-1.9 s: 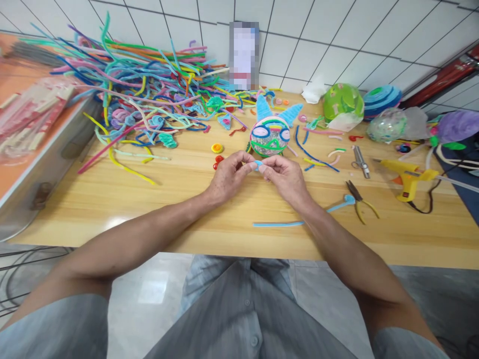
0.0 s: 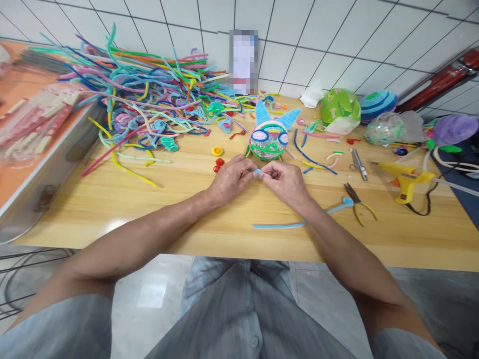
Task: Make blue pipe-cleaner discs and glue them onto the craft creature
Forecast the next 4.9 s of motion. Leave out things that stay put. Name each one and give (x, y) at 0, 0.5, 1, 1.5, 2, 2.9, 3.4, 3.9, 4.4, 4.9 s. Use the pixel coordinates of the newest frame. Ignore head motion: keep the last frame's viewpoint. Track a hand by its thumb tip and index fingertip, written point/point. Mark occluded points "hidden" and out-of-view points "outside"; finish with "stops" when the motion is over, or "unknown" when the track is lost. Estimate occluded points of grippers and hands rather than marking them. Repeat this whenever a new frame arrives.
left hand: (257, 173)/(256, 175) (256, 165)/(253, 169) (262, 164)/(253, 169) (258, 163)/(249, 169) (262, 166)/(254, 170) (260, 164)/(253, 170) (259, 164)/(252, 170) (262, 166)/(255, 171) stops
right hand: (258, 173)/(261, 177) (256, 172)/(260, 163) (256, 170)/(258, 163) (254, 170)/(255, 162) (257, 170)/(257, 164) (256, 171)/(257, 164) (256, 171)/(255, 165) (257, 172)/(257, 164) (256, 171)/(257, 171) (257, 172)/(258, 166)

